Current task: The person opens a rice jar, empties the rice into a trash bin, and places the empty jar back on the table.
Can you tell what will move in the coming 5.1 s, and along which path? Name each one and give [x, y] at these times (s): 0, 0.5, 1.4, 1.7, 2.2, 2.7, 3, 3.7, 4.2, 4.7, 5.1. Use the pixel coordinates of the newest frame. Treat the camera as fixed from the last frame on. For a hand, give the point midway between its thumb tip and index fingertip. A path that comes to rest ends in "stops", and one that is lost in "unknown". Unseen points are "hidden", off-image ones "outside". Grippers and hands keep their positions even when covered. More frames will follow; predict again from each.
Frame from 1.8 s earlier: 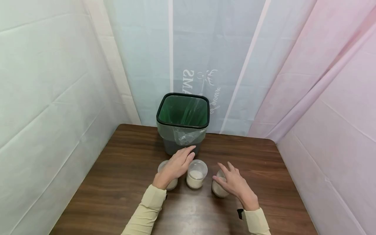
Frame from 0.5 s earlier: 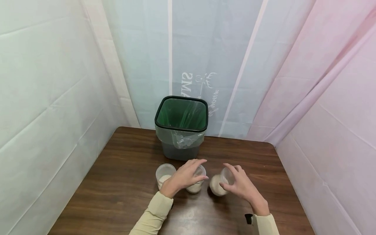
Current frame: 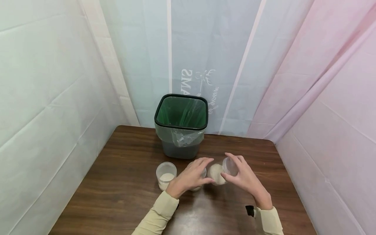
clear plastic rice jar: [222, 171] [222, 168] [220, 168] [219, 169] [215, 174] [214, 173] [215, 172] [213, 176] [213, 170] [212, 172] [212, 174]
left hand: [217, 172] [221, 170] [225, 170] [225, 171] [222, 175] [222, 174] [220, 172] [221, 176] [219, 171] [218, 173] [218, 174]
right hand: [227, 165] [227, 161] [224, 160] [223, 160] [220, 165] [223, 158] [222, 159] [220, 167] [224, 159] [220, 164] [220, 165]

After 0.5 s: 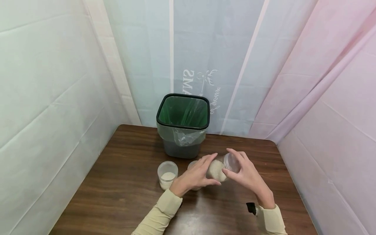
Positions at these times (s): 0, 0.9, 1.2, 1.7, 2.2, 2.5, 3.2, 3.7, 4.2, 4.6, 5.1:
clear plastic rice jar: [223, 167] [222, 168] [220, 169] [217, 173] [215, 172] [216, 171] [215, 175] [215, 169] [213, 171] stops
clear plastic jar lid: [232, 163] [230, 162] [228, 163] [225, 166] [226, 166] [227, 166] [225, 168] [226, 165] [225, 167] stops
right hand: [229, 161] [226, 160] [224, 160] [221, 165] [225, 158] [223, 158] [221, 166] [225, 158] [222, 164] stops

